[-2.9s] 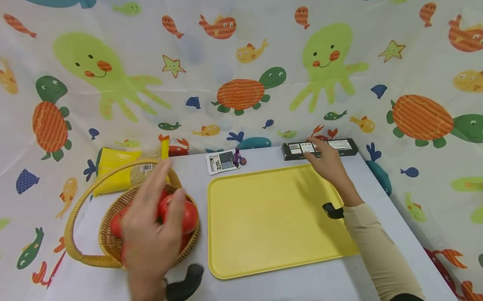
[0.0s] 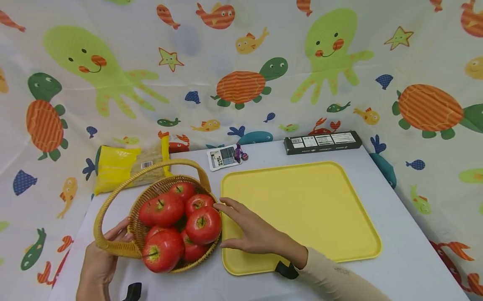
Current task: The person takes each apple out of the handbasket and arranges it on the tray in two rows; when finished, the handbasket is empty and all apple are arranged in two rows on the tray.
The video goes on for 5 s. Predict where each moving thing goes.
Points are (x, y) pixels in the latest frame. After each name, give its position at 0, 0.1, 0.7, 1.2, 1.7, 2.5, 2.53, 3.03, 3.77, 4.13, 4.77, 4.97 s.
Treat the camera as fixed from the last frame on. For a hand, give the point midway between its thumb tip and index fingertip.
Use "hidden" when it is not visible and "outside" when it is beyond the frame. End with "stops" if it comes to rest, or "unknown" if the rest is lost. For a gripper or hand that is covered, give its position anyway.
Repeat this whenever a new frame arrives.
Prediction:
red apple: (203, 225) (203, 225) (202, 226) (221, 200) (240, 176) (231, 177) stops
red apple: (162, 250) (162, 250) (162, 250) (162, 250) (162, 250) (162, 250) (162, 250) (162, 250) (160, 248) (160, 248) (260, 166) (269, 167)
right hand: (212, 227) (209, 228) (194, 229) (214, 199) (234, 174) (225, 174) (225, 174) (176, 224) (151, 258) (150, 257) (251, 168) (264, 165)

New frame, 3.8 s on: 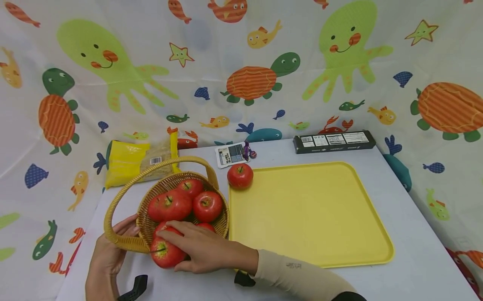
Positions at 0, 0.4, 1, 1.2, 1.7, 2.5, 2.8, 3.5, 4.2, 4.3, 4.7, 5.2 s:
red apple: (169, 247) (169, 248) (271, 166) (279, 166) (274, 172) stops
red apple: (174, 206) (174, 206) (174, 206) (174, 206) (174, 206) (174, 207) (174, 207) (201, 206) (311, 168) stops
right hand: (159, 254) (158, 254) (261, 167) (273, 164) (269, 170) (168, 207) (164, 207) (196, 205) (308, 165) (308, 167) (309, 167) (227, 190)

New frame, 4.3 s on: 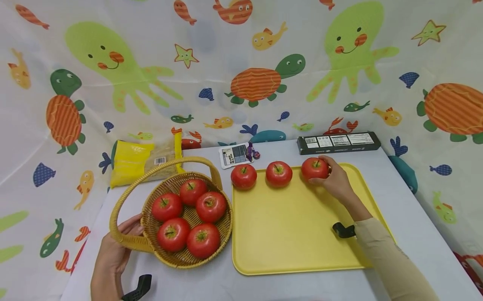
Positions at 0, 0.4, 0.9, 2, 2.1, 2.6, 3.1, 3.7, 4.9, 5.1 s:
red apple: (211, 207) (211, 207) (211, 207) (209, 208) (208, 208) (219, 206) (250, 188) (351, 162) (350, 170) (350, 170)
right hand: (312, 168) (313, 168) (231, 191) (200, 210) (200, 211) (208, 207) (241, 187) (346, 156) unknown

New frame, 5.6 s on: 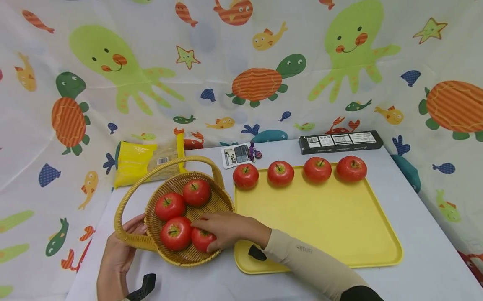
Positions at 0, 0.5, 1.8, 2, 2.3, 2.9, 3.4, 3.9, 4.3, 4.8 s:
red apple: (204, 237) (203, 228) (247, 205) (246, 208) (246, 208) (251, 206) stops
right hand: (192, 241) (195, 229) (240, 205) (239, 208) (240, 208) (217, 196) (169, 216) (168, 235) (170, 240) (171, 238)

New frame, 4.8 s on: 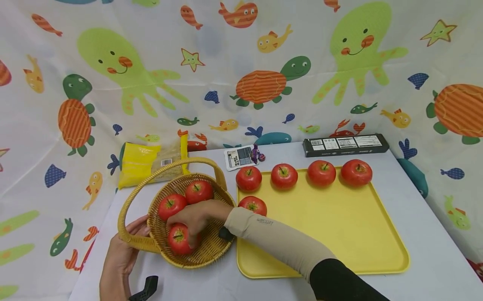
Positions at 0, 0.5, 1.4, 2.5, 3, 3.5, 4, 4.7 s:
red apple: (181, 239) (193, 227) (293, 200) (286, 210) stops
red apple: (172, 207) (172, 207) (172, 207) (172, 207) (172, 207) (172, 207) (169, 210) (163, 211)
right hand: (173, 240) (184, 228) (284, 199) (278, 203) (195, 201) (147, 206) (161, 215) (155, 213)

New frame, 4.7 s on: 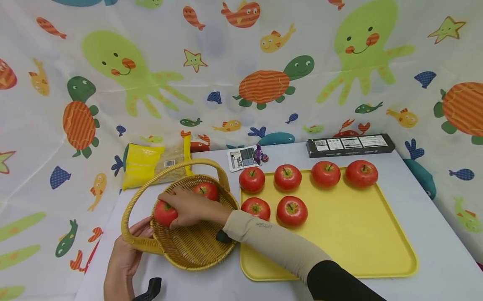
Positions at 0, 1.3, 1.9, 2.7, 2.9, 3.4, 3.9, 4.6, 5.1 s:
red apple: (166, 212) (253, 203) (330, 193) (331, 209) stops
red apple: (206, 191) (206, 191) (206, 191) (206, 191) (206, 191) (206, 191) (198, 199) (176, 211) (175, 211)
right hand: (158, 214) (246, 200) (324, 191) (327, 207) (327, 207) (275, 190) (193, 203) (170, 209) (169, 213)

